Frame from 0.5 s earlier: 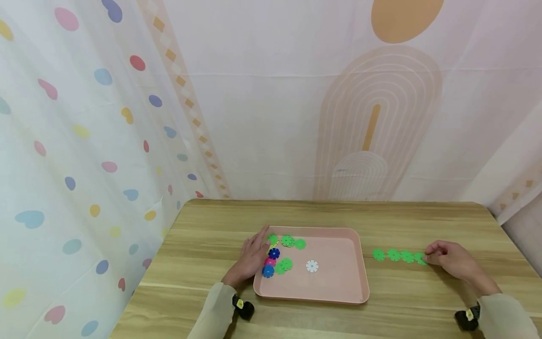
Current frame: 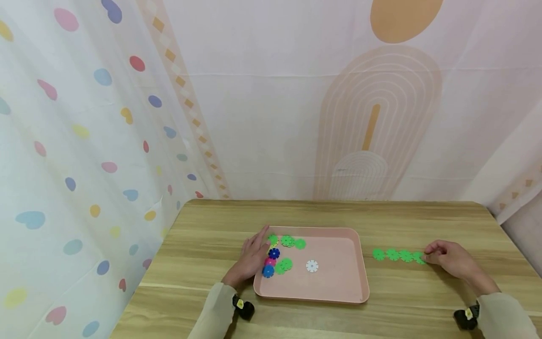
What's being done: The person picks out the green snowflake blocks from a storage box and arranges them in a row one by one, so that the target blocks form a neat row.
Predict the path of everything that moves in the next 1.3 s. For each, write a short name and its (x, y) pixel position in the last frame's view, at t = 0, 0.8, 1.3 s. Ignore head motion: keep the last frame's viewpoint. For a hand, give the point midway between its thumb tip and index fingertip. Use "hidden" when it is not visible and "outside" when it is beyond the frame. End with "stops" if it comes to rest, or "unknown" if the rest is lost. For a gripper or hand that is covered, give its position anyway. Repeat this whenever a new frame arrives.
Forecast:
right hand: (409, 253) (384, 239) (328, 233)

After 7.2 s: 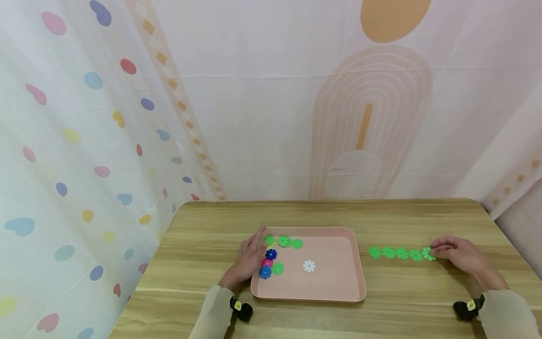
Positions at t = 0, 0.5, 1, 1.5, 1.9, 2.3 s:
right hand: (415, 247) (416, 248) (418, 248) (411, 240) (384, 230) (346, 226)

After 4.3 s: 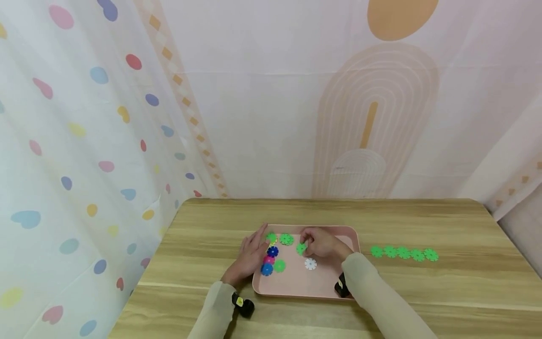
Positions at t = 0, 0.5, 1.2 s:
green snowflake block: (302, 249) (303, 254) (318, 245)
right hand: (289, 248) (291, 250) (308, 240)

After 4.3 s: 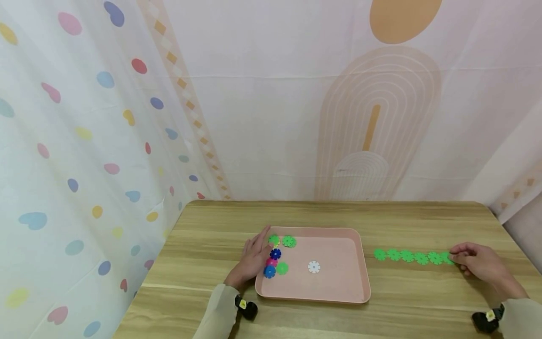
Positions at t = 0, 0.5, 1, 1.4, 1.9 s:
right hand: (436, 252) (436, 252) (435, 247) (405, 235) (357, 229)

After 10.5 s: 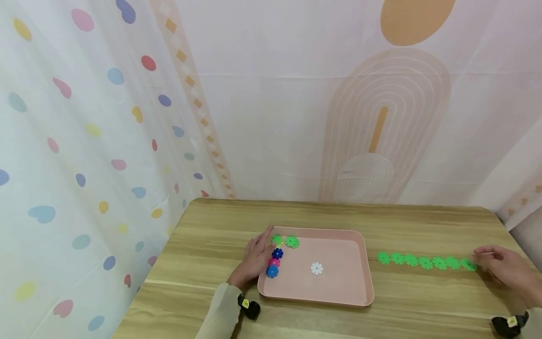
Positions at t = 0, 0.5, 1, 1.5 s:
right hand: (457, 251) (412, 234) (362, 228) (316, 237)

